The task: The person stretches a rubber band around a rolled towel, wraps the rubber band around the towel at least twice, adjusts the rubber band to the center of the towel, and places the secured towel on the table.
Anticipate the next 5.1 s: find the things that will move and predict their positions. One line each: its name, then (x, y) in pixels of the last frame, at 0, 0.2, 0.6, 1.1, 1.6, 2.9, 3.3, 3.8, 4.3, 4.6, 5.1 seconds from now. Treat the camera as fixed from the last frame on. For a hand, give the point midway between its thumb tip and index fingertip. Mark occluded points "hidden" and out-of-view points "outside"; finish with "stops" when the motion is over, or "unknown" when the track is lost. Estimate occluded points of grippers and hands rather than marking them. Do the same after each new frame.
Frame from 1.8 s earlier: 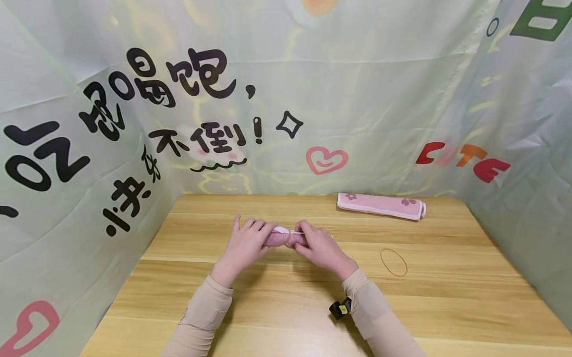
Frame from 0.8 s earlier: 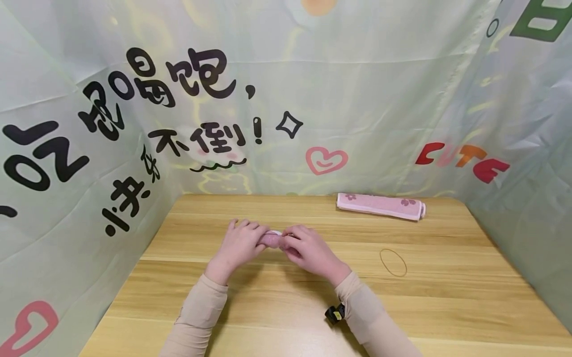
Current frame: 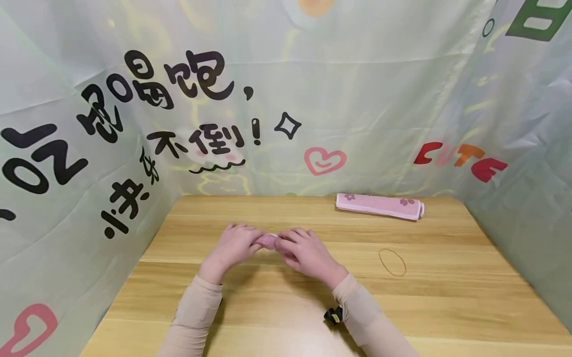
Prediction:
dark pink rolled towel: (275, 242) (276, 243) (275, 244) (276, 242) (276, 245) (284, 242) (285, 242) (287, 242) (287, 244) (288, 242) (290, 237)
right hand: (283, 254) (282, 256) (282, 252) (285, 251) (283, 253) (296, 249) (292, 245) (295, 244) (295, 247) (296, 245) (305, 238)

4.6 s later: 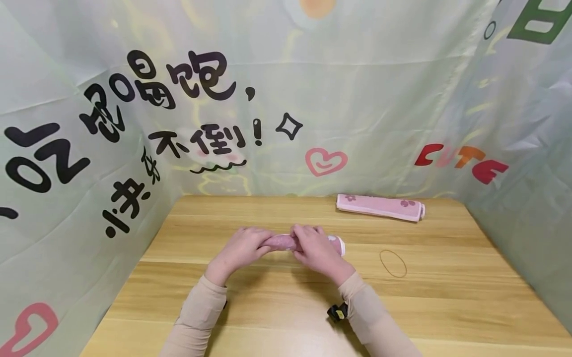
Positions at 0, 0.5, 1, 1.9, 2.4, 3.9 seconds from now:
dark pink rolled towel: (289, 242) (291, 237) (290, 229) (289, 225) (286, 220) (282, 207)
brown rubber band: (294, 242) (295, 237) (292, 229) (292, 225) (289, 220) (285, 207)
left hand: (280, 245) (278, 238) (273, 230) (263, 224) (260, 218) (264, 207)
right hand: (297, 245) (306, 239) (316, 230) (323, 225) (320, 220) (308, 210)

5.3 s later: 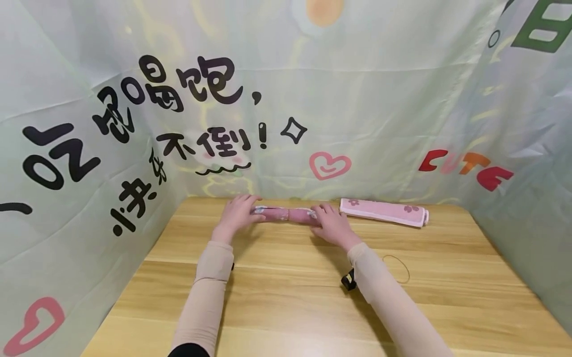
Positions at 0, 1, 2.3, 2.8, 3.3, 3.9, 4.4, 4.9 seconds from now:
left hand: (268, 208) (295, 210) (362, 219) (386, 204) (391, 198) (401, 205) (403, 214) (400, 216)
right hand: (316, 219) (372, 247) (423, 254) (417, 256) (412, 258) (410, 262) (410, 268) (413, 271)

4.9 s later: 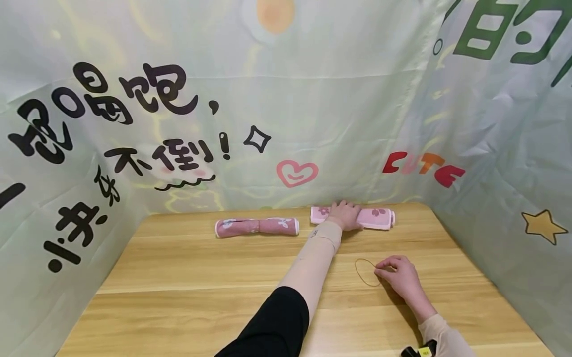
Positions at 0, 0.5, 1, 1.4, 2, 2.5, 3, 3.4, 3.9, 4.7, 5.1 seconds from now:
light pink rolled towel: (353, 216) (352, 219) (351, 220) (353, 218) (355, 216) (353, 215) (350, 218) (346, 224) (336, 235) (309, 244) (297, 242)
brown rubber band: (367, 272) (368, 273) (369, 273) (369, 272) (370, 271) (386, 265) (413, 261) (428, 254) (431, 249) (428, 250) (411, 250)
left hand: (370, 218) (367, 223) (366, 223) (368, 220) (369, 217) (367, 215) (363, 216) (360, 224) (350, 237) (324, 245) (313, 244)
right hand: (383, 272) (386, 273) (387, 273) (387, 271) (390, 266) (398, 254) (417, 244) (437, 240) (441, 241) (438, 238) (421, 236)

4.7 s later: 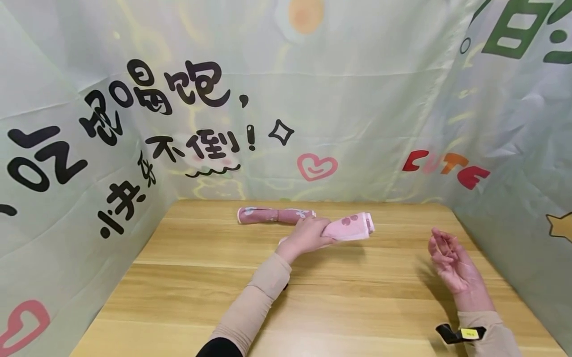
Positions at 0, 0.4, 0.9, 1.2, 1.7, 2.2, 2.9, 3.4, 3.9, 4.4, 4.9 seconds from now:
light pink rolled towel: (325, 233) (314, 230) (315, 231) (315, 228) (315, 228) (315, 228) (317, 229) (318, 230) (318, 232) (315, 234) (312, 230)
brown rubber band: (443, 247) (426, 245) (403, 232) (392, 226) (378, 222) (360, 219) (353, 221) (350, 222) (340, 227) (335, 229) (330, 226)
left hand: (340, 236) (329, 235) (328, 230) (327, 227) (328, 223) (330, 224) (334, 226) (337, 227) (338, 228) (340, 230) (331, 220)
right hand: (455, 237) (437, 233) (416, 222) (408, 216) (387, 217) (359, 217) (349, 221) (349, 223) (346, 226) stops

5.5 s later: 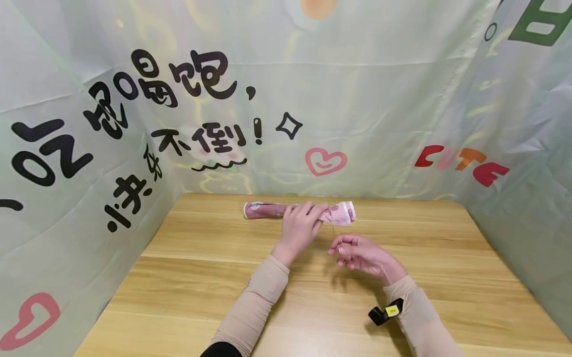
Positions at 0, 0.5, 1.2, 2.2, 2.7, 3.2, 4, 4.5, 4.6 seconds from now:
brown rubber band: (334, 232) (332, 233) (326, 223) (335, 211) (342, 214) (342, 223) (339, 224) (333, 218) (333, 218)
left hand: (331, 211) (319, 205) (321, 206) (320, 203) (332, 214) (336, 224) (338, 221) (333, 217) (332, 218)
right hand: (341, 249) (370, 229) (327, 236) (365, 210) (354, 213) (346, 224) (349, 228) (362, 221) (362, 220)

